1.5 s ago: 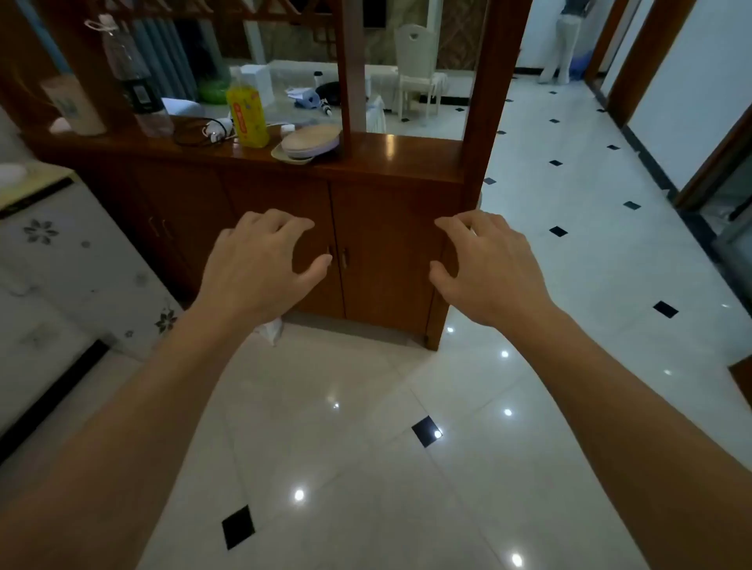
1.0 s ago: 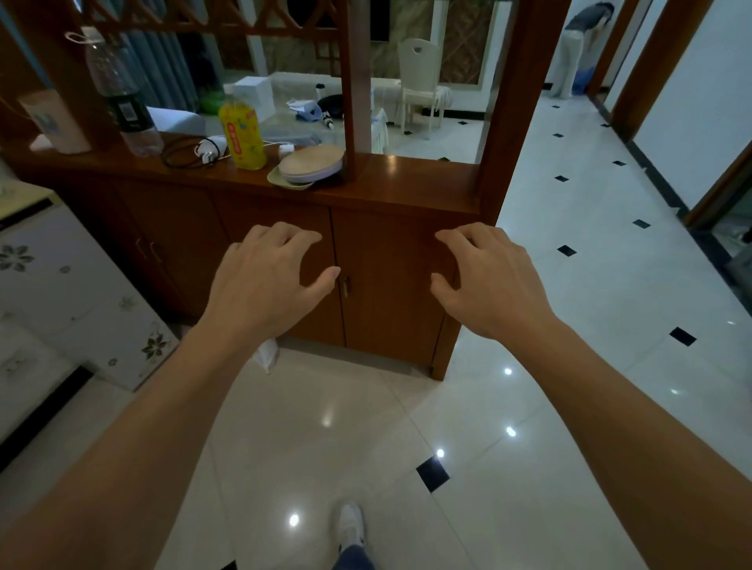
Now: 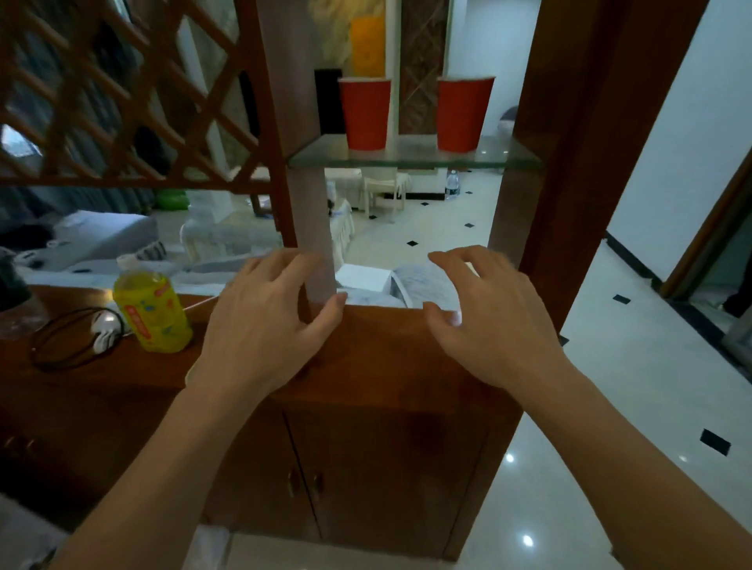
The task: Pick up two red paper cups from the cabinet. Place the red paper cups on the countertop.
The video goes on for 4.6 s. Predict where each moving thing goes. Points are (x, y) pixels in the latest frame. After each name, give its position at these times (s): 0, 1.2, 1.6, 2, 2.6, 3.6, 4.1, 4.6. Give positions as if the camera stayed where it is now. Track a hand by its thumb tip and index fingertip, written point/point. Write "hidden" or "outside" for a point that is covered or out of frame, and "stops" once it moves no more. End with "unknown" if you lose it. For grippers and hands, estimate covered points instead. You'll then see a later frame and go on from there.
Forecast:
red paper cup: (365, 113) (365, 105) (270, 109) outside hidden hidden hidden hidden
red paper cup: (463, 113) (456, 108) (381, 89) (169, 195) hidden hidden hidden hidden
left hand: (344, 293)/(321, 261) (393, 90)/(361, 73) (300, 93)/(259, 71) (9, 237)/outside unknown
right hand: (428, 304)/(434, 259) (436, 96)/(469, 77) (366, 70)/(388, 50) (144, 189)/(154, 151) unknown

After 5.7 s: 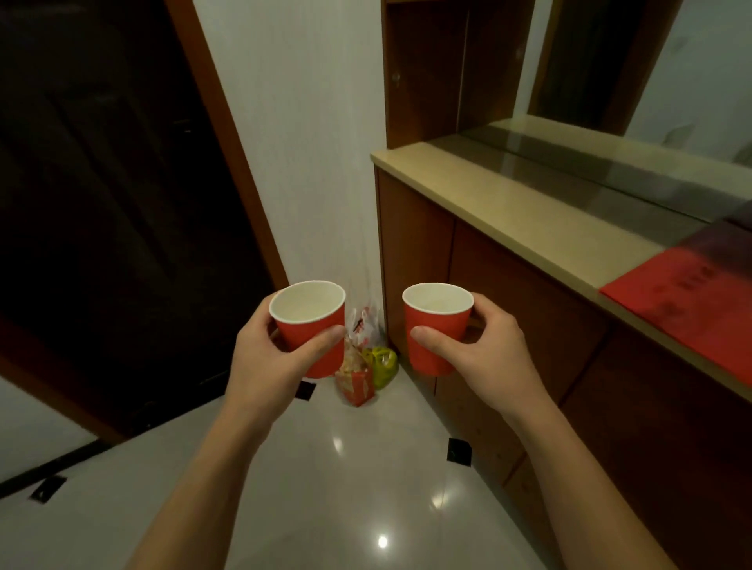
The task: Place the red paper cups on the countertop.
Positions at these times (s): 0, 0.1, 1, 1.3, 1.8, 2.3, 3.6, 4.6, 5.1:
red paper cup: (311, 328) (322, 288) (458, 148) (533, 158) (580, 179) (582, 183) hidden hidden hidden
red paper cup: (436, 328) (437, 288) (503, 147) (573, 157) (624, 163) (627, 171) (592, 189) hidden hidden
left hand: (339, 334)/(307, 287) (348, 292)/(319, 254) (466, 152)/(465, 138) (538, 162)/(543, 148) (583, 190)/(587, 169) (575, 196)/(581, 174) (563, 361)/(621, 376) unknown
right hand: (417, 333)/(441, 290) (419, 292)/(442, 257) (495, 165)/(534, 159) (565, 186)/(611, 183) (608, 197)/(649, 187) (611, 207)/(665, 195) (534, 436)/(596, 505) unknown

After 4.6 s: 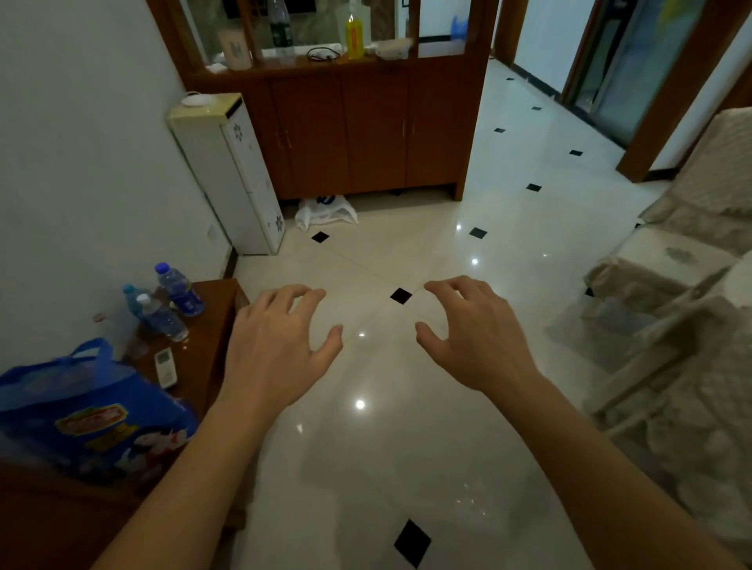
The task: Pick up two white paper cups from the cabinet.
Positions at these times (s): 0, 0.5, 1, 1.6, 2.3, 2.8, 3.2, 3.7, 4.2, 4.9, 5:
left hand: (336, 329)/(318, 296) (354, 202)/(343, 188) (369, 139)/(362, 130) (421, 89)/(413, 84) (432, 57)/(425, 55) (436, 40)/(431, 38) (445, 29)/(438, 27) outside outside outside outside
right hand: (418, 324)/(430, 286) (411, 205)/(421, 185) (412, 144)/(422, 132) (454, 92)/(460, 85) (458, 60)/(463, 54) (458, 46)/(464, 42) (462, 34)/(465, 31) outside outside outside outside

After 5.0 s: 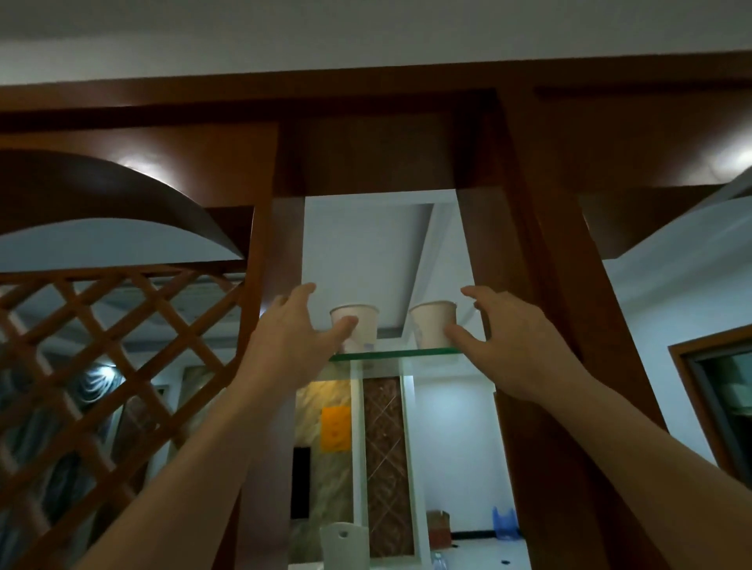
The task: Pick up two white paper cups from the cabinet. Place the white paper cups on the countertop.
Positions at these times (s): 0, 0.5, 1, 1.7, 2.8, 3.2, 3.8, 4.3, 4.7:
white paper cup: (356, 329) (355, 332) (343, 304) outside hidden hidden hidden hidden hidden
white paper cup: (434, 326) (433, 329) (446, 300) outside hidden hidden hidden hidden hidden
left hand: (356, 317)/(317, 283) (374, 324)/(336, 331) (361, 293)/(339, 282) outside unknown
right hand: (442, 328)/(459, 289) (407, 327)/(447, 316) (424, 295)/(452, 279) outside unknown

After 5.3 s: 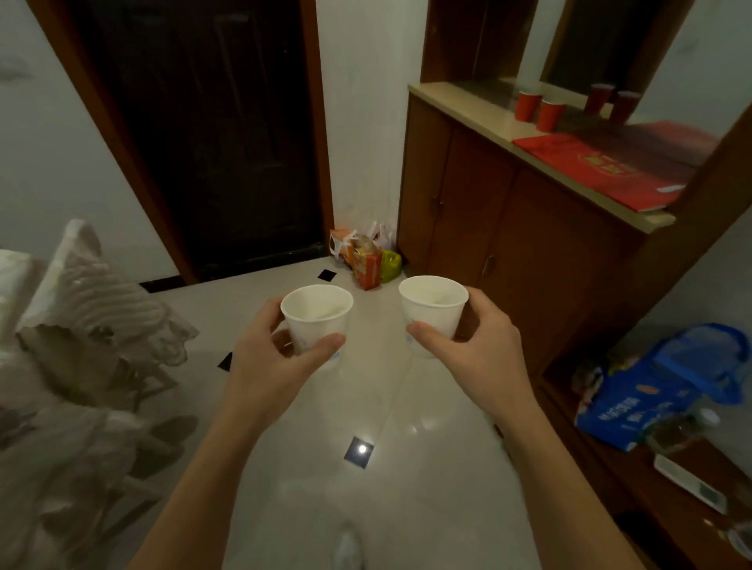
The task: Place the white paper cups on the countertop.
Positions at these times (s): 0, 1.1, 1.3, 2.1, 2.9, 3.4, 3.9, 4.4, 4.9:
white paper cup: (317, 323) (347, 121) (353, 112) (397, 87) (480, 91) (490, 99) stops
white paper cup: (431, 315) (396, 120) (397, 110) (424, 75) (495, 81) (501, 90) stops
left hand: (338, 343)/(311, 298) (358, 116)/(349, 98) (364, 105)/(355, 92) (398, 76)/(398, 70) (476, 82)/(482, 74) (483, 92)/(491, 85) (470, 90)/(476, 89) (464, 94)/(476, 94) (460, 110)/(477, 110)
right hand: (409, 328)/(438, 285) (387, 121)/(401, 115) (389, 109)/(403, 105) (417, 73)/(433, 72) (486, 80)/(503, 79) (491, 93)/(504, 90) (487, 96)/(502, 96) (476, 101)/(492, 102) (447, 124)/(460, 127)

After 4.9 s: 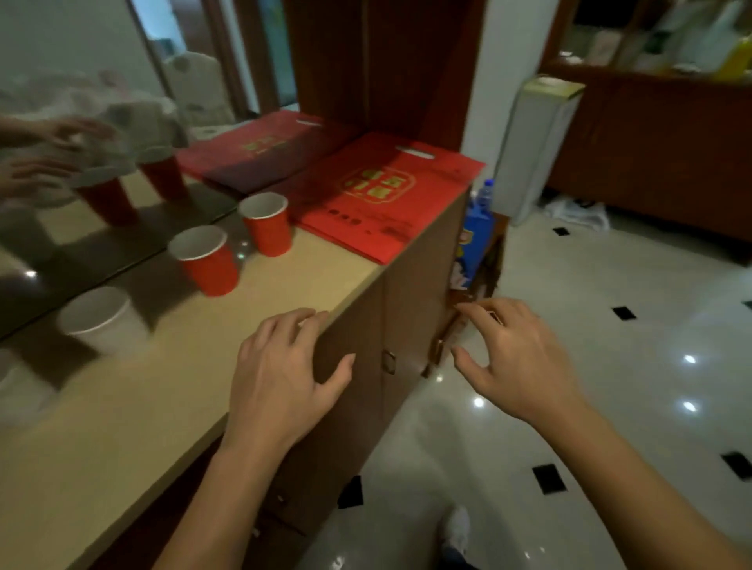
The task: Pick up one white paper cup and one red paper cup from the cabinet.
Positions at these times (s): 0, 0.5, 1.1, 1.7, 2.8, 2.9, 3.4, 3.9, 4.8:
left hand: (347, 357)/(323, 321) (525, 297)/(503, 268) (614, 212)/(591, 195) (616, 144)/(600, 136) (649, 93)/(635, 91) (644, 91)/(630, 89) (622, 65)/(610, 64) (614, 55)/(605, 54) outside
right hand: (458, 349)/(467, 314) (609, 320)/(621, 298) (672, 229)/(680, 213) (658, 156)/(665, 146) (675, 101)/(677, 97) (669, 99)/(671, 94) (644, 71)/(646, 66) (634, 56)/(636, 52) outside

